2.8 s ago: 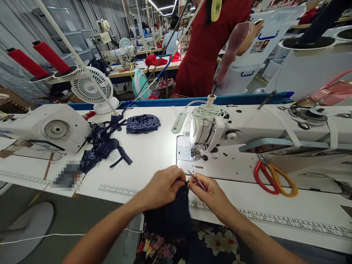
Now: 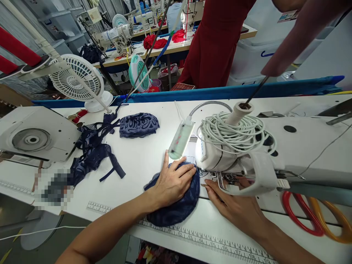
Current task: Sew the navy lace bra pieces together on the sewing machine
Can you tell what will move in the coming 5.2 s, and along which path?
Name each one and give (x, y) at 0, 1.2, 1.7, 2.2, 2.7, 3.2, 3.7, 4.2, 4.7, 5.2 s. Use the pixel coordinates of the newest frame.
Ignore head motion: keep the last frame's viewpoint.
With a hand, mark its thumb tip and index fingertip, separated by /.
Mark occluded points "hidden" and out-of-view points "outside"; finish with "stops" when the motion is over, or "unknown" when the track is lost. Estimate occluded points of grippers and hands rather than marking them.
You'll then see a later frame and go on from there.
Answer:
navy lace bra cups: (176, 202) (174, 196) (174, 198) (175, 198) (174, 198) (175, 201) (175, 201) (174, 198) (168, 207) (176, 242)
left hand: (191, 178)/(197, 171) (189, 176)/(195, 171) (190, 175)/(195, 171) (190, 175)/(195, 170) (189, 175)/(198, 171) (190, 179)/(198, 176) (190, 178)/(197, 173) (190, 175)/(196, 170) (178, 174)/(179, 176) (186, 207)/(186, 206)
right hand: (212, 194)/(206, 187) (214, 192)/(209, 190) (215, 186)/(210, 187) (223, 181)/(219, 180) (228, 180)/(224, 185) (227, 180)/(222, 184) (221, 182)/(214, 179) (222, 182)/(218, 187) (221, 182)/(225, 196) (209, 236)/(204, 236)

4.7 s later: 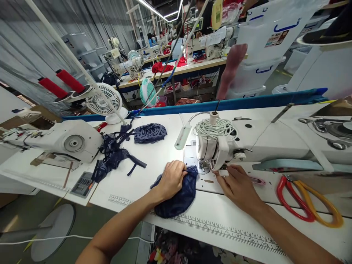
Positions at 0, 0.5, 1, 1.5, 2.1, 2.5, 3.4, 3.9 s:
navy lace bra cups: (177, 197) (185, 207) (214, 235) (212, 235) (212, 234) (213, 232) (209, 235) (207, 232)
left hand: (184, 170)/(186, 172) (190, 186)/(191, 186) (210, 207)/(205, 197) (203, 205)/(200, 211) (219, 217)/(218, 211) (218, 211)/(210, 206) (207, 211)/(207, 211) (208, 208)/(202, 200)
right hand: (219, 173)/(224, 185) (207, 204)/(204, 206) (220, 216)/(229, 226) (232, 218)/(240, 227) (221, 208)/(220, 211) (221, 207)/(221, 209) (207, 203)/(213, 211) (210, 200)/(205, 201)

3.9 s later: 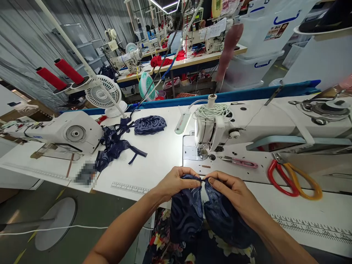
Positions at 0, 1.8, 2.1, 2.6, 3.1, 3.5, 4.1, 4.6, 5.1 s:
navy lace bra cups: (205, 209) (170, 133) stops
navy bra band with mesh wings: (106, 156) (98, 149) (115, 158) (183, 190) (254, 190) (220, 196) (205, 188) stops
left hand: (206, 184)/(200, 180) (86, 119)/(84, 119) unknown

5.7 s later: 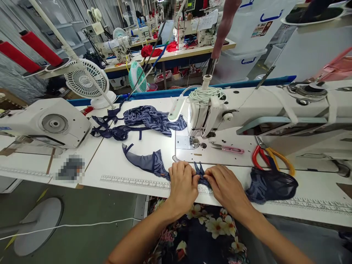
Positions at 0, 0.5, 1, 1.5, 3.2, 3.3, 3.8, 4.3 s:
navy bra band with mesh wings: (200, 175) (202, 175) (206, 179) (205, 175) (204, 192) (208, 194) (180, 172) (184, 174)
red and yellow scissors: (269, 157) (269, 157) (269, 157) (269, 157) (269, 157) (269, 157) (269, 157) (236, 188)
left hand: (194, 175)/(194, 177) (198, 173)/(199, 180) (210, 179)/(200, 184) (202, 176)/(202, 175) (203, 176)/(201, 182) (195, 174)/(194, 180) (187, 167)/(184, 171) (200, 169)/(195, 173)
right hand: (208, 174)/(208, 177) (204, 174)/(204, 165) (207, 178)/(205, 166) (205, 173)/(206, 162) (203, 174)/(212, 174) (214, 169)/(217, 168) (272, 161)/(280, 166) (224, 193)/(237, 193)

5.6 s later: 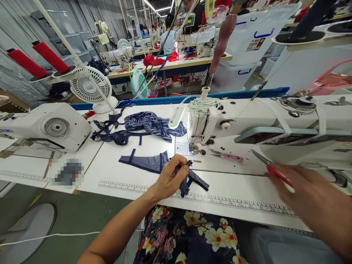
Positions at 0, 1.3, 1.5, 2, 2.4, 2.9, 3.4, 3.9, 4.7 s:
navy bra band with mesh wings: (183, 176) (196, 177) (197, 176) (196, 176) (196, 175) (201, 176) (198, 174) (197, 171) (197, 170)
left hand: (188, 165)/(185, 170) (213, 223)/(206, 180) (209, 219)/(203, 179) (145, 173)/(143, 159) (160, 188)/(156, 175) (183, 196)/(187, 181) (212, 208)/(205, 182) (213, 208)/(203, 180) (211, 205)/(203, 180)
right hand: (266, 175)/(263, 170) (268, 176)/(255, 163) (231, 195)/(216, 183) (230, 202)/(216, 187) (228, 201)/(215, 185) (272, 204)/(264, 190) (239, 194)/(230, 181) (207, 168)/(197, 160) (206, 171)/(198, 166)

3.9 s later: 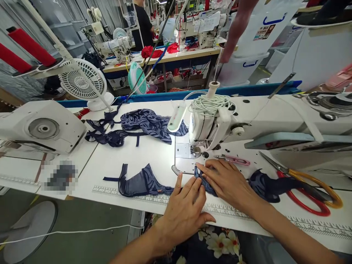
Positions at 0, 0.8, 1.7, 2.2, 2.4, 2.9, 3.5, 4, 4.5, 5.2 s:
navy bra band with mesh wings: (199, 177) (198, 177) (197, 181) (209, 182) (208, 178) (200, 179) (201, 179) (200, 178) (199, 180) (202, 182)
left hand: (217, 221)/(205, 188) (214, 217)/(205, 187) (154, 186)/(151, 175) (180, 176)/(184, 165) (155, 178)/(159, 166) (202, 200)/(200, 182) (205, 205)/(201, 186) (206, 206)/(200, 185) (168, 184)/(170, 173) (193, 176)/(195, 163)
right hand: (210, 174)/(198, 165) (208, 178)/(200, 172) (202, 182)/(196, 179) (216, 172)/(210, 167) (216, 190)/(206, 181) (212, 192)/(204, 184) (210, 189)/(202, 184) (211, 188)/(202, 184) (210, 190)/(198, 183) (207, 172)/(200, 171)

